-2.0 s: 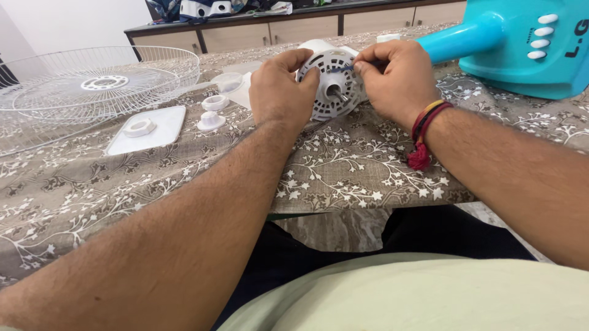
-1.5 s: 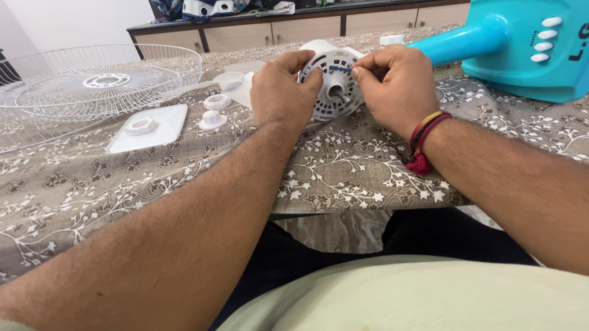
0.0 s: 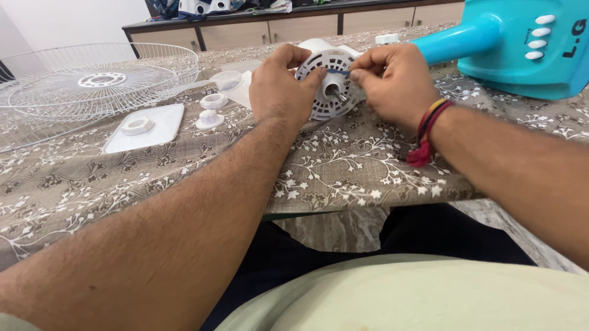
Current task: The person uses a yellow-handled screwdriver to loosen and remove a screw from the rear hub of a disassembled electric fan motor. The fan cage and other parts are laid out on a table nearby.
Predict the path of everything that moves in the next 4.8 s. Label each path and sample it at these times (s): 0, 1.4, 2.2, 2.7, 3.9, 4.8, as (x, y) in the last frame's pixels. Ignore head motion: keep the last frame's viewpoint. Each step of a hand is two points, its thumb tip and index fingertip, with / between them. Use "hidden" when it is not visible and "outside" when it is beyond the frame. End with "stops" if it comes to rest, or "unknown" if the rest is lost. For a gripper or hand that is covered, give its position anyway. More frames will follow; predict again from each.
small blue screwdriver: (340, 72) (352, 97) (357, 96) (355, 88) (360, 93) (357, 93)
left hand: (322, 74)/(307, 64) (332, 78)/(312, 50) (334, 77)/(312, 47) (333, 78)/(312, 51) (331, 75)/(315, 45) (329, 75)/(313, 48)
right hand: (353, 75)/(351, 75) (356, 99)/(354, 103) (358, 91)/(357, 97) (362, 84)/(362, 89) (362, 81)/(354, 84) (360, 84)/(352, 89)

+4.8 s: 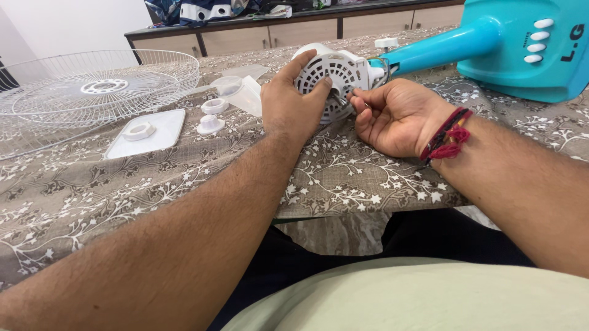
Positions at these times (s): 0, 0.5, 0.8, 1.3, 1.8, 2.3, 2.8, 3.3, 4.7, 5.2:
left hand: (328, 81)/(312, 54) (329, 83)/(313, 56) (328, 84)/(313, 57) (329, 84)/(314, 57) (325, 84)/(311, 58) (347, 86)/(340, 78) (334, 87)/(332, 84) (337, 87)/(337, 82) (342, 91)/(344, 85) (333, 87)/(334, 80)
right hand: (360, 90)/(352, 94) (357, 86)/(361, 89) (355, 102)/(359, 103) (362, 88)/(356, 96) (362, 96)/(351, 97) (363, 92)/(353, 95) (362, 92)/(354, 95) (363, 93)/(349, 96) (354, 81)/(353, 86) (359, 89)/(350, 91)

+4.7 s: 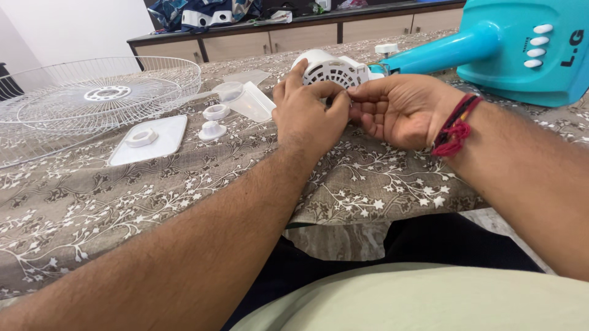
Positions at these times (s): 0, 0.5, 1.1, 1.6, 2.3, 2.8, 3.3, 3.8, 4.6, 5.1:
small blue screwdriver: (352, 99) (353, 105) (362, 116) (363, 116) (354, 111) (346, 106) (349, 103) (352, 100) (355, 102) (357, 106)
left hand: (342, 98)/(344, 92) (334, 94)/(335, 88) (339, 98)/(342, 95) (339, 99)/(342, 95) (348, 94)/(339, 97) (339, 90)/(333, 100) (332, 100)/(322, 65) (342, 97)/(317, 53) (341, 101)/(323, 61) (344, 92)/(342, 78)
right hand: (354, 88)/(352, 93) (359, 96)/(350, 98) (358, 102)/(347, 97) (360, 101)/(353, 94) (359, 93)/(350, 99) (350, 110)/(349, 121) (358, 109)/(363, 121) (355, 107)/(360, 117) (358, 116)/(371, 111) (360, 96)/(357, 102)

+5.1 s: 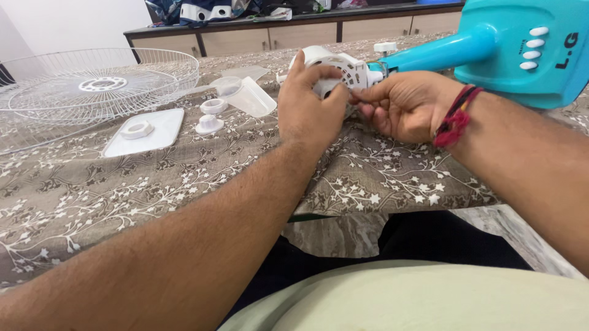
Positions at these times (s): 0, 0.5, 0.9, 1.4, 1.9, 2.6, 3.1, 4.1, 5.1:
left hand: (344, 85)/(341, 70) (342, 98)/(299, 60) (338, 93)/(300, 55) (340, 91)/(302, 56) (334, 92)/(303, 55) (340, 96)/(302, 59) (339, 100)/(302, 61) (338, 93)/(303, 57) (342, 95)/(303, 59)
right hand: (359, 89)/(356, 96) (350, 88)/(354, 91) (347, 100)/(355, 103) (353, 87)/(350, 93) (356, 100)/(348, 94) (354, 95)/(347, 87) (351, 95)/(353, 100) (352, 91)/(355, 95) (354, 88)/(346, 92)

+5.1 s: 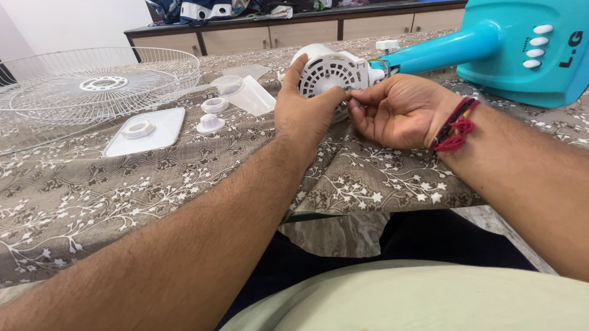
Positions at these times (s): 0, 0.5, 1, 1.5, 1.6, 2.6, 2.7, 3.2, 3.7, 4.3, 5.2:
yellow-handled screwdriver: hidden hidden hidden hidden hidden (225, 126) (225, 126) (225, 126) (225, 126) (225, 126) (250, 121)
small blue screwdriver: (352, 94) (352, 95) (352, 97) (351, 99) (351, 99) (353, 98) (353, 97) (356, 100) (353, 94) (387, 102) hidden
left hand: (343, 96)/(305, 60) (342, 95)/(305, 58) (341, 96)/(306, 59) (340, 96)/(306, 59) (341, 95)/(306, 59) (342, 94)/(306, 58) (342, 96)/(304, 60) (343, 96)/(305, 58) (342, 95)/(304, 57) (308, 73)/(283, 54) (269, 72)/(267, 67)
right hand: (356, 89)/(347, 93) (357, 89)/(348, 93) (355, 90)/(348, 95) (355, 90)/(349, 95) (355, 89)/(349, 94) (356, 91)/(351, 95) (357, 89)/(350, 94) (354, 91)/(352, 94) (349, 85)/(352, 89) (400, 106)/(395, 98) (367, 79)/(364, 83)

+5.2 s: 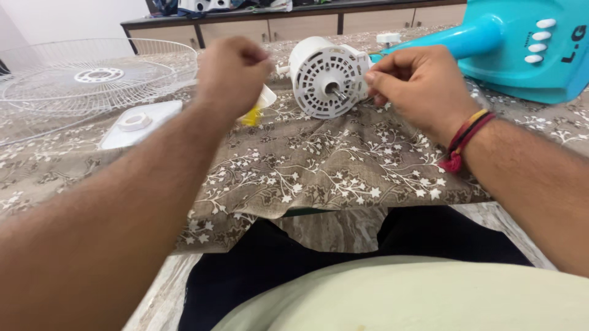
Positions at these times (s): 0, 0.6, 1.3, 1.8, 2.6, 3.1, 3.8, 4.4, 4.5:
yellow-handled screwdriver: (251, 114) (340, 106) (379, 101) (377, 102) (371, 98) (374, 95) (375, 97) stops
left hand: (270, 66)/(269, 62) (331, 69)/(323, 70) (339, 94)/(305, 58) (341, 89)/(307, 52) (349, 89)/(306, 50) (357, 102)/(305, 53) (350, 97)/(303, 55) stops
right hand: (367, 74)/(364, 78) (339, 104)/(342, 100) (390, 94)/(372, 96) (386, 99)/(367, 95) (378, 95)/(368, 94) (368, 86)/(370, 96) (367, 84)/(356, 96) (365, 91)/(356, 95) (363, 93)/(353, 94)

